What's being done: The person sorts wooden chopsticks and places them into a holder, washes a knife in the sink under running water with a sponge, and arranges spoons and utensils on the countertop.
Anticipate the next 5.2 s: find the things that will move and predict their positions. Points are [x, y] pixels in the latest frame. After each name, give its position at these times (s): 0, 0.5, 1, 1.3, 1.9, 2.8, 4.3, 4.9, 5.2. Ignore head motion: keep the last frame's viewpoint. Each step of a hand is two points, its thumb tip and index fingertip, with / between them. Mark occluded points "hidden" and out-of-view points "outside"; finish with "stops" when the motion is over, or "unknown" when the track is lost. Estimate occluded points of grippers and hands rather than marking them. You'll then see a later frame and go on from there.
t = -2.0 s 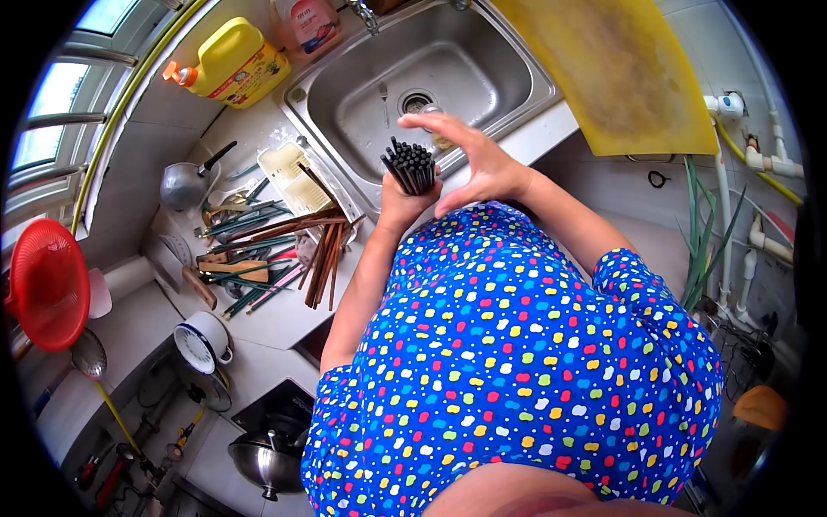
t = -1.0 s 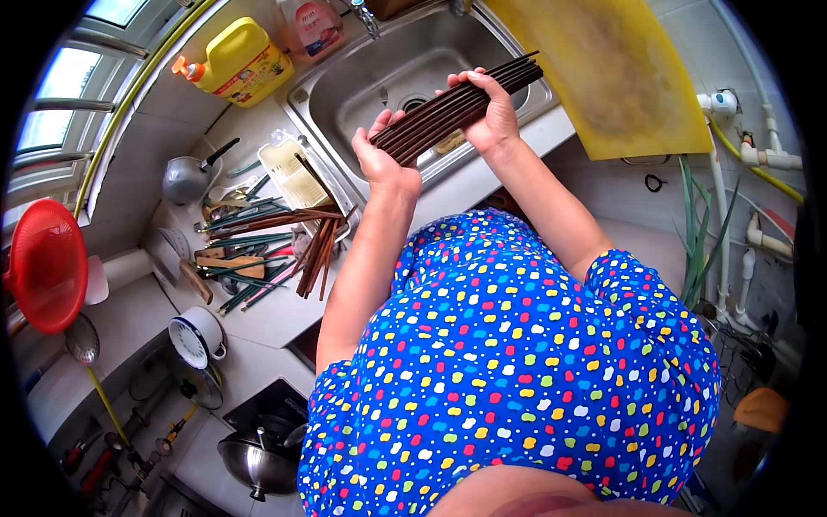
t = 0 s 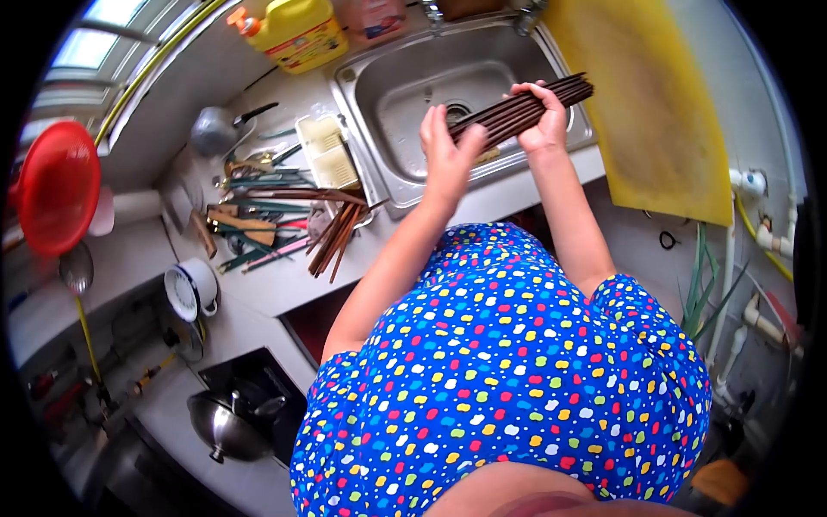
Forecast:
bundle of black chopsticks: [519, 111] [539, 92] [493, 67] [489, 53] [463, 58] [350, 141] [331, 145] stops
bundle of brown wooden chopsticks: [336, 225] [336, 225] [336, 225] [336, 225] [360, 225] [365, 235] [346, 206] stops
white plastic utensil holder: [329, 158] [329, 158] [329, 158] [329, 158] [329, 158] [329, 158] [358, 167] [362, 182] [368, 186]
left hand: [477, 129]/[439, 106] [254, 236]/[237, 224] [234, 186]/[268, 157] [274, 127]/[364, 110] [297, 185]/[387, 207] [350, 321]/[385, 211] [330, 189]/[332, 189] [361, 208]/[324, 193] [366, 242]/[312, 217]
right hand: [532, 87]/[534, 81] [548, 63]/[554, 50] [472, 59]/[478, 56] [475, 44]/[480, 34] [437, 45]/[446, 22] [351, 156]/[331, 97] [389, 209]/[371, 180] [380, 212]/[362, 185] [383, 169]/[384, 136]

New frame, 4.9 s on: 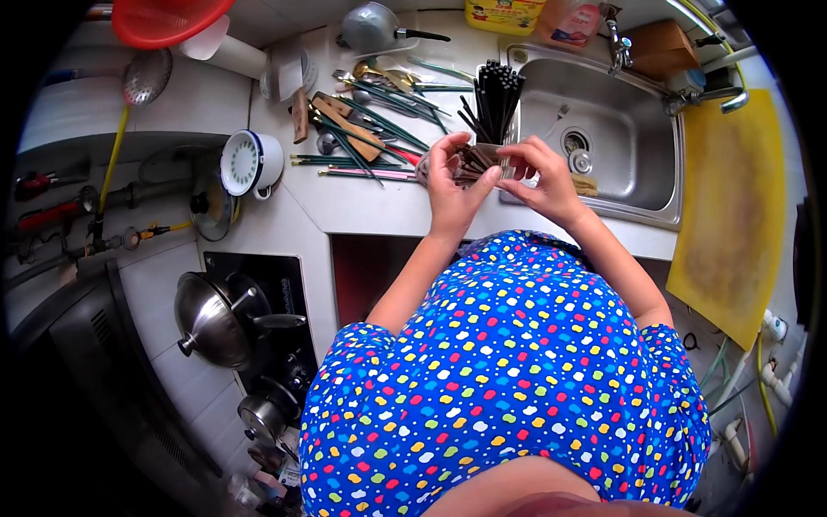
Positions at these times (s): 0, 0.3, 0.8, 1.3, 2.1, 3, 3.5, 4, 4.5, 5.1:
bundle of black chopsticks: [495, 101] [495, 101] [500, 106] [302, 180] [252, 201] [251, 210] stops
bundle of brown wooden chopsticks: [474, 163] [468, 165] [466, 161] [314, 233] [265, 242] [263, 252] stops
white plastic utensil holder: [498, 149] [495, 156] [494, 176] [352, 189] [304, 205] stops
grey cloth rag: [425, 168] [425, 168] [425, 168] [425, 168] [425, 168] [439, 172] [464, 174] [499, 169] stops
left hand: [494, 169]/[463, 138] [470, 204]/[430, 154] [510, 195]/[461, 166] [382, 223]/[345, 222] [320, 227]/[288, 231] [394, 168]/[372, 156] [393, 146]/[368, 142] [392, 184]/[372, 169] [408, 188]/[384, 167] [384, 201]/[373, 193]
right hand: [504, 183]/[502, 151] [520, 149]/[529, 122] [506, 158]/[501, 135] [372, 212]/[368, 157] [465, 201]/[450, 189] [455, 180]/[436, 164] [487, 190]/[484, 185] [461, 162]/[457, 157] [460, 180]/[440, 164] [451, 179]/[436, 172]

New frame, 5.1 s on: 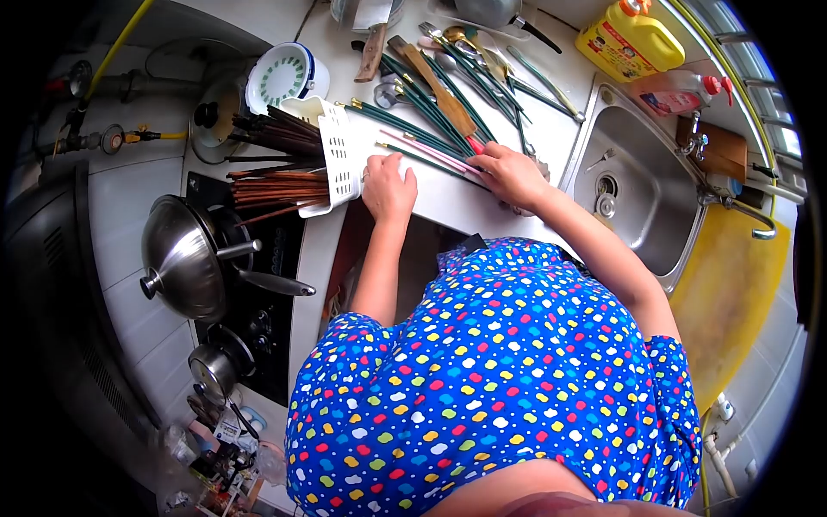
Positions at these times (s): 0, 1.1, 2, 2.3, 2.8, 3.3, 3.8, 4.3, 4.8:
wooden-handled knife: [410, 59] [421, 64] [442, 77] [451, 63] [498, 64] [586, 141] [619, 178] [609, 183] [620, 187]
left hand: [408, 174]/[400, 163] [424, 79]/[421, 64] [443, 72]/[425, 68] [454, 44]/[443, 39] [460, 34]/[453, 35] [560, 140]/[557, 122] [580, 202]/[599, 197] [569, 167]/[578, 164] [593, 194]/[588, 202]
right hand: [486, 174]/[474, 163] [490, 180]/[481, 163] [490, 190]/[479, 179] [497, 188]/[488, 175] [530, 158]/[531, 142] [618, 161]/[609, 151] [606, 177]/[577, 169] [607, 183]/[597, 186] [627, 196]/[629, 193]

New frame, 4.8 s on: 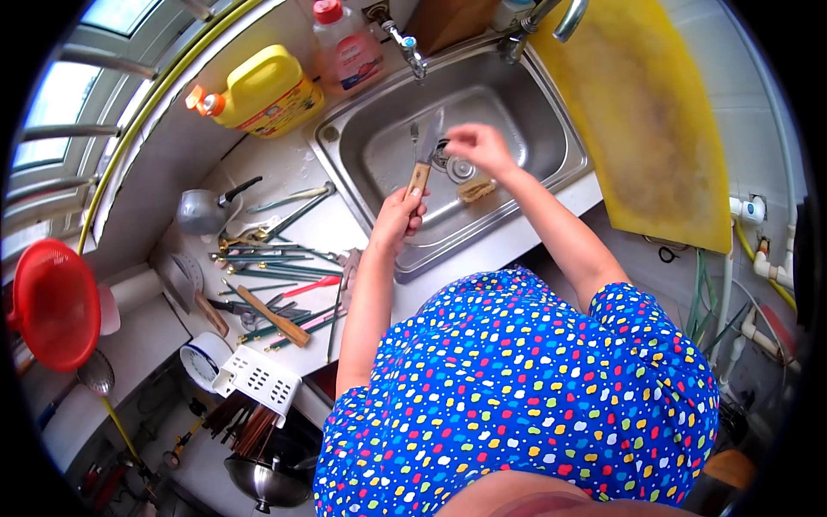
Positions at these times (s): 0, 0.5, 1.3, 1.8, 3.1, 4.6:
wooden-handled knife: [424, 162] [440, 159] [451, 168] [464, 166] [457, 170] [479, 142]
yellow-brown sponge: [476, 190] [476, 190] [502, 147] [482, 118] [461, 162] [485, 152]
left hand: [419, 189]/[427, 195] [432, 172]/[445, 178] [444, 184]/[452, 190] [456, 188]/[462, 198] [452, 199]/[439, 190] [478, 153]/[494, 150]
right hand: [447, 146]/[449, 138] [492, 87]/[487, 60] [496, 159]/[495, 149] [484, 120]/[481, 115] [467, 169]/[462, 166] [487, 151]/[484, 144]

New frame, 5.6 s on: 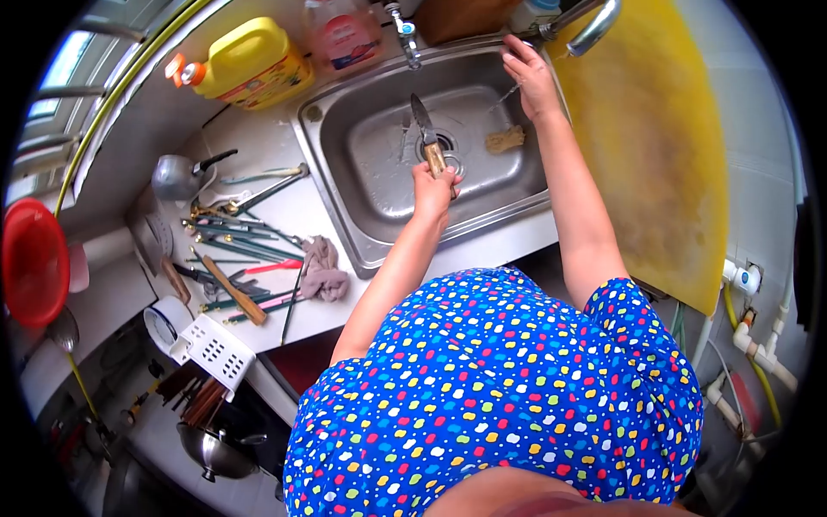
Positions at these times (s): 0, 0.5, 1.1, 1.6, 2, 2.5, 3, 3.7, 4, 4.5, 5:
wooden-handled knife: [428, 137] [438, 131] [273, 183] [183, 292] hidden hidden hidden hidden hidden hidden hidden
black-handled knife: [207, 278] [207, 278] [207, 278] [207, 278] [207, 278] [207, 278] [207, 278] [257, 235] [230, 219] [230, 189] [217, 185]
left hand: [450, 166]/[443, 164] [447, 205]/[437, 183] [293, 282]/[276, 274] [356, 283]/[346, 272] [375, 252]/[366, 240] [347, 238]/[336, 228] [317, 147]/[296, 126] [257, 186]/[227, 199] [251, 181]/[235, 190] [259, 168]/[242, 174] [234, 128]/[233, 123]
right hand: [505, 53]/[504, 38] [453, 139]/[449, 143] [313, 181]/[295, 167] [178, 284]/[170, 281] [173, 278]/[164, 286] [267, 132]/[249, 130] [425, 168]/[414, 160] [441, 179]/[429, 169] [429, 189]/[417, 181] [417, 177]/[404, 170] [409, 173]/[394, 167]

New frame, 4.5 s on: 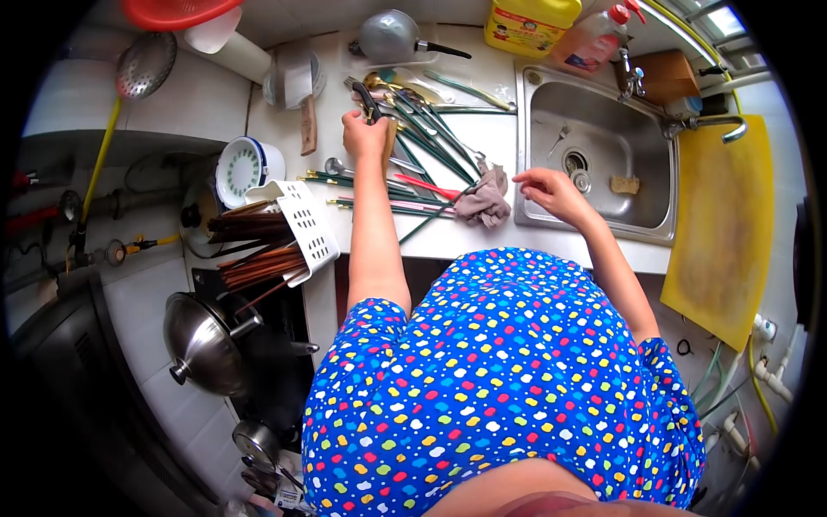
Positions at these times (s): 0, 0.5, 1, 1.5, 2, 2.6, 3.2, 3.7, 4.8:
black-handled knife: [371, 110] [412, 79] [767, 177] [647, 166] [620, 207] [629, 210] [628, 167] [624, 162] [599, 152]
left hand: [382, 119]/[361, 116] [400, 65]/[397, 63] [569, 113]/[562, 93] [604, 121]/[607, 143] [604, 163]/[612, 176] [602, 154]/[606, 171] [574, 141]/[570, 142] [577, 159]/[572, 154] [564, 194]/[559, 178]
right hand: [526, 192]/[516, 181] [524, 183]/[513, 173] [588, 158]/[573, 149] [663, 140]/[669, 133] [652, 162]/[660, 142] [601, 231]/[606, 246] [609, 208]/[611, 211] [588, 192]/[589, 188] [565, 202]/[562, 166]

